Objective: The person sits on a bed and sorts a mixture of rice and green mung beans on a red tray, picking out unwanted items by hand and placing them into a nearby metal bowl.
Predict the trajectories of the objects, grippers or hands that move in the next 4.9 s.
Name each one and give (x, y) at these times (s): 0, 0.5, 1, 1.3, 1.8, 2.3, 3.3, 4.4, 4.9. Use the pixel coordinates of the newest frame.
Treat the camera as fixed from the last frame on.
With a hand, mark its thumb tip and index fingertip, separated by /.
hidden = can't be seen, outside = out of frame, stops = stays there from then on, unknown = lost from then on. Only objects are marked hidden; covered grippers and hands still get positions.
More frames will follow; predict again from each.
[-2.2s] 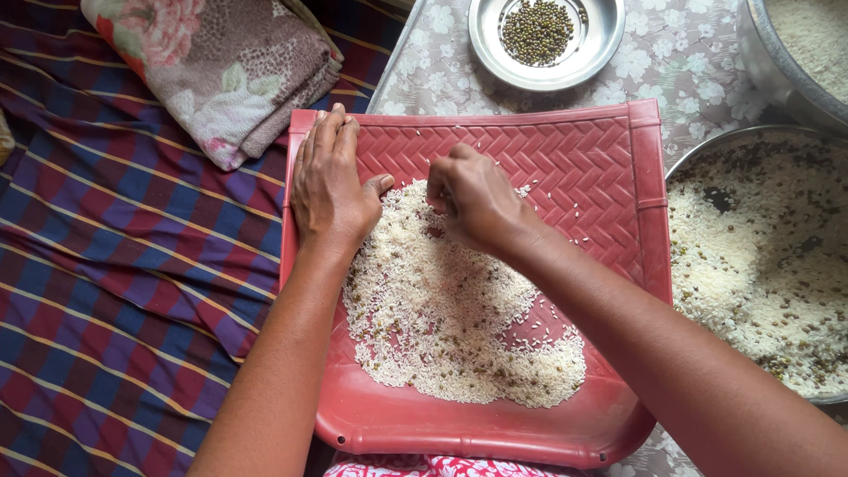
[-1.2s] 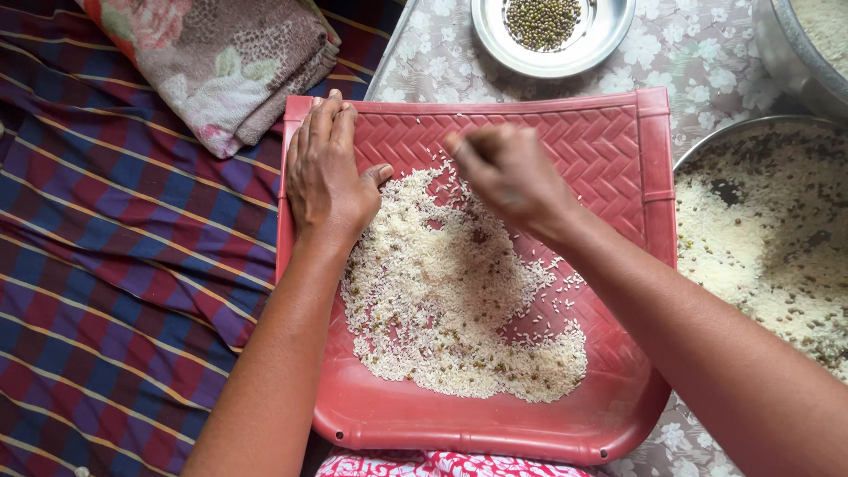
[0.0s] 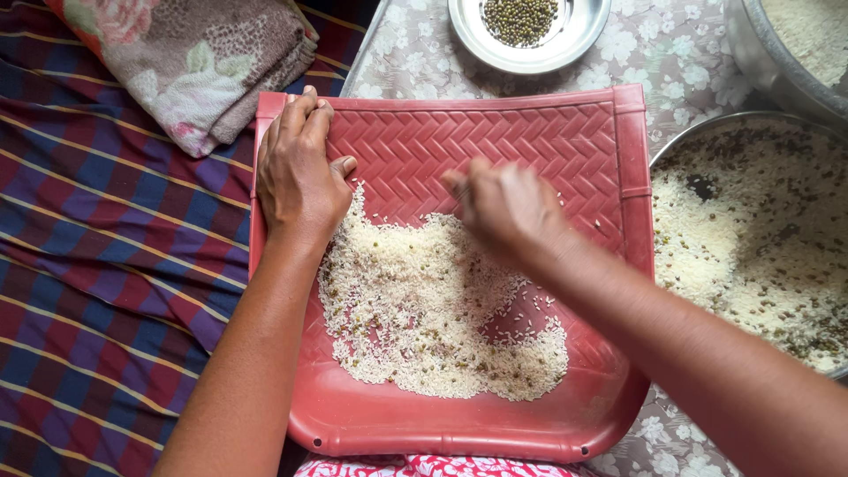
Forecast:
pile of rice mixed with mung beans: (427, 305) (425, 309) (415, 307) (407, 308) (407, 305) (422, 294) stops
right hand: (450, 174)/(479, 203) (487, 209)/(539, 257) (453, 303)/(516, 372) (445, 223)/(451, 238) (449, 258)/(449, 270) (524, 204)/(501, 212) (536, 185)/(503, 185) (470, 213)/(475, 206) (480, 180)/(500, 193)

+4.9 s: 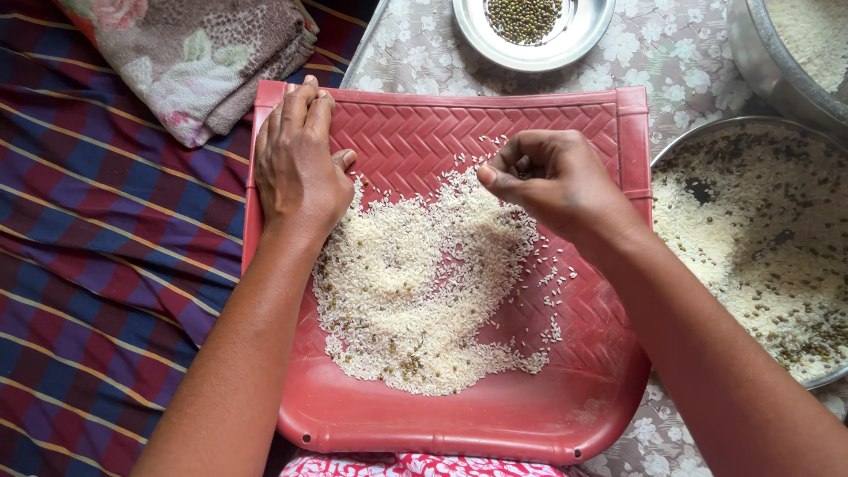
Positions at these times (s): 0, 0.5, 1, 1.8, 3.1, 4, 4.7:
small handful of green mung beans: hidden (496, 204) (502, 190) (482, 216) hidden hidden hidden
right hand: (479, 175)/(499, 189) (468, 226)/(468, 221) (474, 204)/(483, 206) (493, 222)/(464, 187) (457, 252)/(456, 257) (430, 215)/(431, 223) (452, 229)/(453, 213)

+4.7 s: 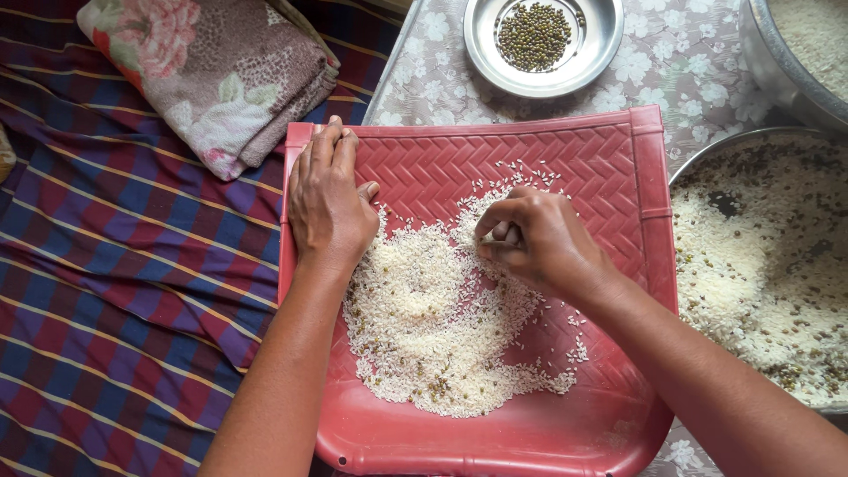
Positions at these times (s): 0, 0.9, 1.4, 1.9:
right hand: (481, 251)/(481, 236) (491, 241)/(497, 235) (498, 263)/(495, 254) (500, 269)/(493, 268)

